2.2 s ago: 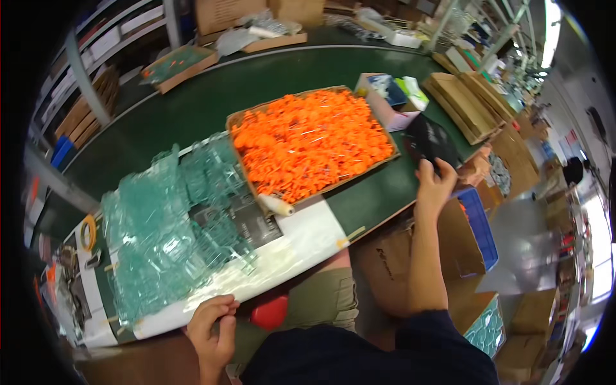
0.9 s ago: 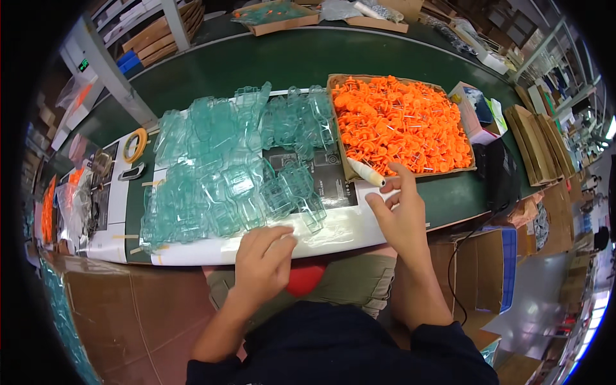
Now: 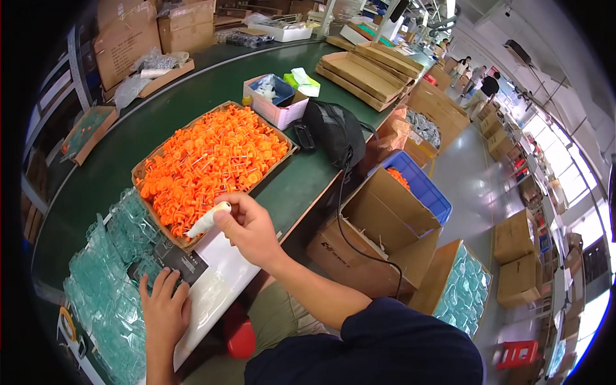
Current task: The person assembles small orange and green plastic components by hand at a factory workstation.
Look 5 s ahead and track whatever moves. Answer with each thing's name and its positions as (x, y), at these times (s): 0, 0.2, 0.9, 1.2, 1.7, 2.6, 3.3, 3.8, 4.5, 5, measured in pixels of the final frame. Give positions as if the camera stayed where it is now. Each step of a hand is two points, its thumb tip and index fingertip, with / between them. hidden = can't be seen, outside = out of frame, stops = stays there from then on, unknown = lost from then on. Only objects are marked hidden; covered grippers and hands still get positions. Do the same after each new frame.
white needle-tip squeeze bottle: (208, 220) (212, 220) (222, 214) (218, 214) (225, 218) (243, 181) (216, 174) (207, 244) (194, 277) (195, 287)
clear green plastic shell: (159, 286) (160, 281) (171, 293) (206, 308) (203, 301) (190, 312) (197, 304) (185, 314) (182, 319) (182, 319)
orange wheel axle: hidden hidden hidden hidden hidden hidden hidden (202, 259) (197, 313) (202, 308)
left hand: (188, 302)/(186, 290) (182, 304)/(181, 291) (193, 305)/(187, 293) (211, 324)/(205, 306) (203, 321)/(195, 306) (205, 321)/(179, 304) (198, 331)/(184, 312) (200, 334)/(179, 318) (210, 326)/(179, 307) (218, 326)/(181, 301)
right hand: (220, 215)/(218, 201) (221, 216)/(219, 203) (233, 208)/(229, 196) (234, 203)/(229, 192) (238, 207)/(233, 197) (239, 146)/(233, 145) (212, 181)/(217, 179) (190, 237)/(190, 239) (185, 251)/(184, 273) (218, 225)/(204, 263)

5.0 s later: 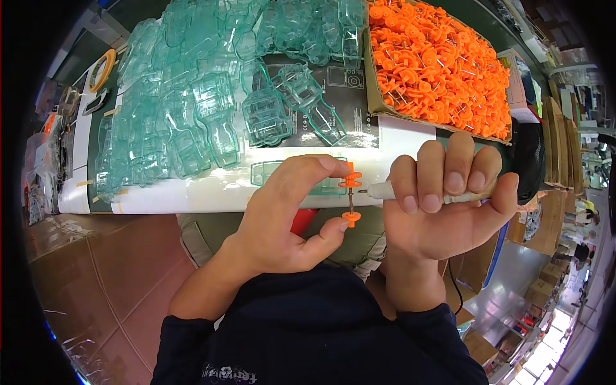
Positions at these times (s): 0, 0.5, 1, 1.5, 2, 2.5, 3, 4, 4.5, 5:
white needle-tip squeeze bottle: (424, 192) (416, 190) (417, 187) (415, 185) (397, 168) (380, 165) (399, 198) (402, 198) (401, 194) (402, 192)
clear green plastic shell: (298, 175) (298, 175) (298, 175) (304, 177) (301, 178) (299, 178) (300, 176) outside outside outside
orange wheel axle: (350, 195) (348, 196) (341, 188) (336, 179) (337, 179) (336, 179) (339, 178) outside outside outside
clear green plastic shell: (255, 3) (255, 3) (255, 3) (255, 3) (255, 3) (255, 3) (255, 3) (255, 3) (255, 7) outside
left hand: (336, 225)/(340, 166) (332, 222)/(332, 161) (329, 213)/(339, 161) (323, 195)/(339, 155) (324, 197)/(335, 157) (326, 195)/(334, 159) (327, 193)/(335, 166) outside outside outside
right hand: (511, 171)/(482, 193) (505, 181)/(472, 194) (505, 181)/(472, 190) (484, 170)/(447, 177) (443, 145)/(406, 163) (416, 131)/(388, 159) (440, 172)/(404, 199) (455, 167)/(439, 187) (451, 155)/(436, 177) (450, 158)/(434, 179)

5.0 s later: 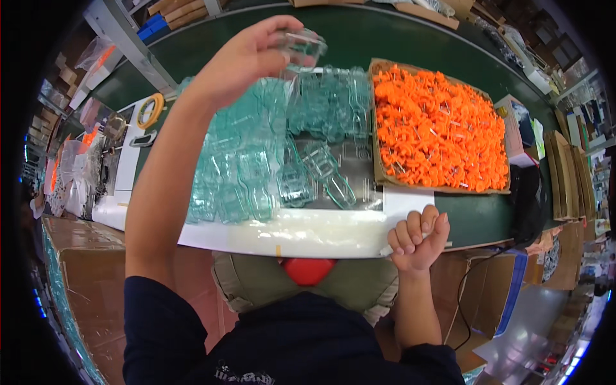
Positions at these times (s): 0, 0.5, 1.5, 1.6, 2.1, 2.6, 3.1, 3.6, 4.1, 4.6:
white needle-tip squeeze bottle: (402, 245) (423, 230) (429, 145) (435, 147) (442, 217) (388, 284) (415, 257) (407, 257) (410, 252) (407, 232)
clear green plastic shell: (294, 48) (338, 231) (342, 241) (339, 233) (334, 238) (322, 229) stops
orange wheel axle: hidden hidden hidden hidden (403, 194) (360, 244) (361, 254) (359, 255) (352, 231) (354, 229)
left hand: (290, 60)/(305, 29) (338, 250)/(355, 227) (340, 256)/(348, 242) (337, 245)/(341, 232) (349, 254)/(357, 234) (351, 266)/(352, 221) (346, 271)/(354, 227) (345, 272)/(353, 230) (347, 241)/(354, 215) (347, 242)/(355, 214)
right hand: (444, 214)/(429, 233) (436, 201)/(425, 215) (424, 153)/(426, 146) (427, 155)/(428, 150) (412, 204)/(421, 198) (357, 266)/(368, 263) (482, 251)/(448, 276) (478, 248)/(446, 275) (468, 229)/(436, 253) (446, 209)/(414, 231)

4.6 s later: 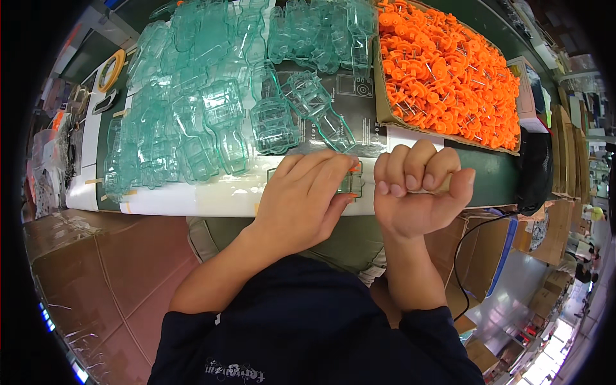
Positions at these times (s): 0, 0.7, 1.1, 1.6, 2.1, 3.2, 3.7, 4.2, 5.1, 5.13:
white needle-tip squeeze bottle: (424, 189) (416, 181) (411, 205) (396, 192) (396, 205) (411, 197) (410, 197) (468, 142) (469, 94) (470, 95)
clear green plastic shell: (316, 180) (313, 180) (314, 178) (310, 177) (311, 174) (166, 2) stops
orange wheel axle: (351, 181) (347, 181) (346, 178) (343, 174) (347, 172) outside stops
clear green plastic shell: hidden hidden hidden hidden hidden (258, 21) (344, 45) (315, 174) (339, 184) (339, 183)
left hand: (343, 197)/(353, 162) (342, 195)/(348, 167) (344, 194)/(350, 172) (346, 195)/(349, 176) (347, 194)/(349, 175) outside (378, 63)/(370, 58) (328, 207)/(330, 189) (339, 207)/(344, 189) (338, 204)/(341, 186)
right hand: (472, 165)/(433, 189) (444, 136)/(419, 172) (460, 177)/(422, 205) (447, 158)/(409, 195) (445, 185)/(407, 209) (460, 160)/(445, 184) (459, 160)/(445, 182) (456, 125)/(447, 138) (457, 94)/(459, 85) (458, 93)/(460, 84)

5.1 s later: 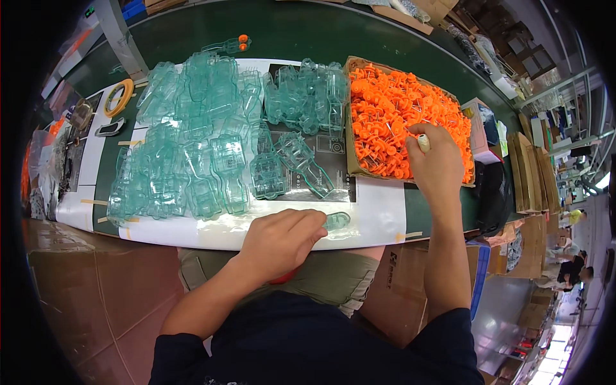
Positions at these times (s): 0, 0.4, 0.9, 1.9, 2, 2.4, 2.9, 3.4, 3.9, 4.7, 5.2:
white needle-tip squeeze bottle: (424, 143) (412, 133) (398, 115) (374, 259) (414, 246) (400, 236) (395, 244) (401, 235) (397, 226) (376, 208) (389, 235)
clear green plastic shell: (320, 222) (311, 220) (311, 221) (310, 222) (310, 222) (310, 222) (310, 222) (310, 222) (308, 223) (306, 228) (306, 229)
orange wheel axle: hidden hidden hidden (328, 226) (328, 228) (335, 239) (332, 237) (332, 232) (332, 227) (339, 236) (337, 234)
left hand: (319, 240)/(322, 225) (319, 230)/(319, 216) (315, 236)/(315, 221) (321, 247)/(318, 194) (321, 248)/(323, 199) (331, 259)/(340, 216) (331, 252)/(339, 216) (332, 240)/(342, 213) (331, 234)/(338, 206) (329, 235)/(335, 207) (329, 235)/(336, 211)
right hand: (413, 144)/(415, 136) (405, 135)/(407, 129) (399, 126)/(401, 124) (335, 254)/(338, 253) (382, 255)/(376, 256) (475, 227)/(436, 249) (451, 221)/(422, 248) (444, 211)/(419, 235) (436, 199)/(408, 223) (401, 174)/(383, 205) (424, 204)/(402, 231)

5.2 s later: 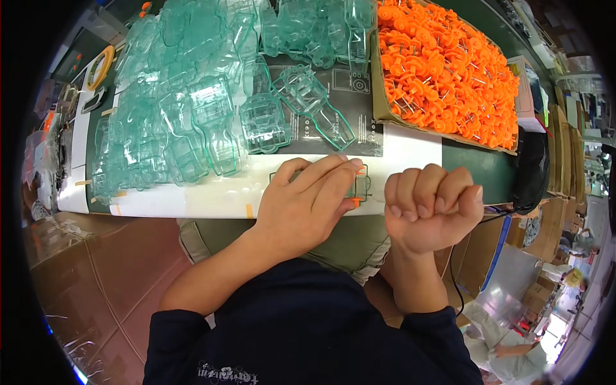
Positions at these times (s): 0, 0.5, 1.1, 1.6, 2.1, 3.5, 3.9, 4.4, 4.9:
white needle-tip squeeze bottle: (424, 209) (414, 213) (422, 187) (410, 197) (413, 199) (428, 98) (502, 105) (427, 162) (440, 218)
clear green plastic shell: (320, 183) (321, 187) (322, 185) outside outside stops
orange wheel axle: (356, 186) (358, 192) (354, 192) outside outside stops
clear green plastic shell: (314, 106) (314, 106) (314, 106) (314, 106) (309, 98) (325, 194) (340, 185) (325, 187) (325, 187)
orange wheel axle: hidden hidden hidden hidden hidden hidden hidden (369, 189) (362, 210)
left hand: (347, 197)/(356, 168) (347, 198)/(355, 172) (351, 197)/(359, 175) outside (330, 135)/(363, 126) (351, 219)/(357, 190) (345, 190)/(347, 178) (356, 209)/(368, 170) (352, 235)/(352, 182)
right hand: (473, 174)/(440, 205) (459, 191)/(421, 217) (471, 148)/(449, 176) (463, 161)/(448, 186) (465, 159)/(450, 186) (433, 94)/(423, 79) (478, 87)/(474, 77) (377, 169)/(366, 150) (542, 203)/(503, 239)

